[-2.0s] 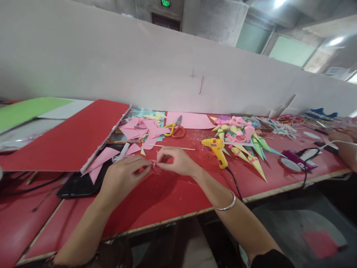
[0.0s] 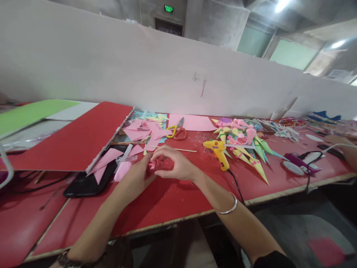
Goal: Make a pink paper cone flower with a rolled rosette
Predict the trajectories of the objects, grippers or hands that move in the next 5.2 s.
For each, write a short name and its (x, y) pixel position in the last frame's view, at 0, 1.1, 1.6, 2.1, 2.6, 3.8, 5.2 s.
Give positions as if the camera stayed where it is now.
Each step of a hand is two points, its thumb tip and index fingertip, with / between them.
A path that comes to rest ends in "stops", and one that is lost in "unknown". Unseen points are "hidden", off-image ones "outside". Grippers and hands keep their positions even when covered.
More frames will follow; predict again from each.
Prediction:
left hand: (157, 171)/(158, 157) (154, 172)/(154, 160) (153, 173)/(149, 171) (156, 168)/(152, 160) (152, 169)/(150, 160) (155, 168)/(152, 161) (156, 169)/(155, 165)
right hand: (155, 173)/(152, 164) (152, 175)/(151, 169) (149, 180)/(148, 170) (152, 171)/(153, 166) (150, 174)/(150, 163) (153, 171)/(151, 161) (151, 170)/(151, 167)

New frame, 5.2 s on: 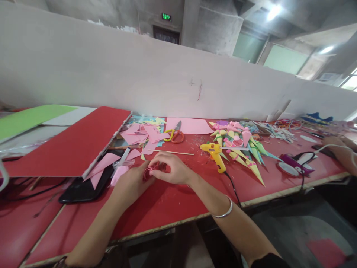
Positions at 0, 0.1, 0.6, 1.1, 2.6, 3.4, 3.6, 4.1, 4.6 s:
left hand: (153, 173)/(153, 169) (154, 173)/(153, 169) (156, 173)/(154, 169) (156, 175)/(153, 170) (158, 175)/(153, 175) (158, 174)/(152, 176) (159, 175)/(152, 176) (158, 175)/(152, 173) (150, 174)/(149, 160)
right hand: (149, 174)/(149, 171) (149, 174)/(148, 171) (150, 171)/(148, 168) (153, 166)/(153, 169) (157, 161)/(156, 167) (155, 161)/(154, 167) (157, 159)/(154, 166) (154, 165)/(154, 168) (148, 181)/(147, 156)

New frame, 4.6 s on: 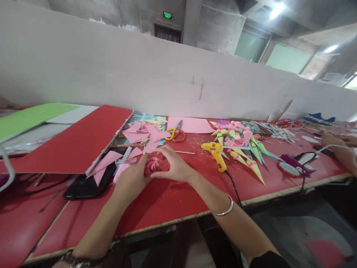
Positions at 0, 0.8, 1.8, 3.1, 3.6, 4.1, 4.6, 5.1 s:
pink rolled paper rosette: (153, 164) (152, 165) (150, 169) (152, 157) (152, 158) (152, 159) stops
left hand: (151, 172)/(150, 158) (148, 172)/(148, 161) (158, 173)/(160, 159) (155, 162)/(151, 150) (156, 164)/(152, 153) (155, 165)/(152, 152) (155, 163)/(154, 156) (150, 168)/(155, 157)
right hand: (149, 178)/(149, 154) (147, 178)/(147, 160) (153, 173)/(150, 164) (158, 157)/(156, 158) (160, 156)/(154, 156) (163, 157)/(153, 155) (161, 163)/(151, 158) (150, 173)/(149, 153)

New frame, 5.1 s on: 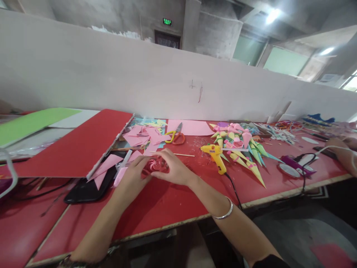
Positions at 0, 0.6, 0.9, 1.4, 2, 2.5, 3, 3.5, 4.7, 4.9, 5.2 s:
pink paper petal piece: (99, 180) (99, 180) (99, 180) (114, 160) (115, 160) (147, 163) (152, 171) (154, 172) (150, 173) (150, 173) (148, 171)
yellow hot glue gun: (214, 153) (214, 153) (214, 153) (214, 153) (214, 153) (214, 153) (214, 153) (214, 153) (213, 151) (216, 144) (201, 152)
left hand: (151, 171)/(155, 160) (158, 174)/(156, 160) (156, 175)/(154, 161) (118, 163)/(118, 156) (113, 163)/(108, 160) (144, 167)/(142, 167) (150, 176)/(147, 173) (150, 176)/(151, 171) unknown
right hand: (151, 176)/(150, 156) (156, 169)/(152, 159) (159, 167)/(156, 161) (158, 166)/(158, 162) (159, 165)/(158, 162) (155, 167)/(155, 150) (153, 182)/(152, 175) (155, 180)/(157, 180) (216, 158)/(215, 153) (216, 153)/(215, 148) (194, 167)/(205, 165)

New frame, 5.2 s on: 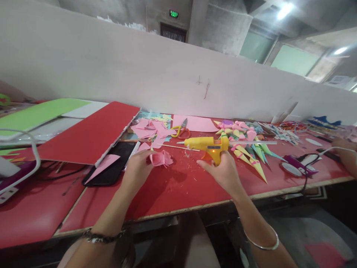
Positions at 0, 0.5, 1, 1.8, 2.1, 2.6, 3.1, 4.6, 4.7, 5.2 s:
yellow hot glue gun: (208, 145) (187, 155) (187, 153) (189, 153) (191, 152) (189, 155) (191, 154) (193, 151) stops
left hand: (155, 160)/(160, 157) (152, 159)/(160, 151) (151, 158)/(158, 152) (154, 158)/(158, 153) (156, 159)/(160, 154) (155, 159)/(159, 154) (158, 161)/(158, 157) (166, 164)/(160, 169) (166, 165)/(159, 172) (167, 166)/(158, 174)
right hand: (200, 159)/(210, 158) (184, 166)/(191, 164) (189, 167)/(190, 166) (199, 165)/(195, 159) (192, 165)/(194, 154) (192, 168)/(194, 159) (198, 167)/(197, 160) (200, 162)/(199, 151) (202, 162)/(199, 151) (204, 163)/(199, 153)

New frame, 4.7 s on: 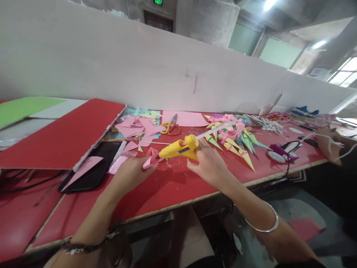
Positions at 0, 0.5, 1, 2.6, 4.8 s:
yellow hot glue gun: (181, 148) (181, 148) (178, 147) (177, 156) (206, 136)
right hand: (190, 158)/(187, 147) (193, 159)/(188, 149) (192, 158)/(185, 146) (184, 167)/(181, 154) (207, 143)/(209, 136)

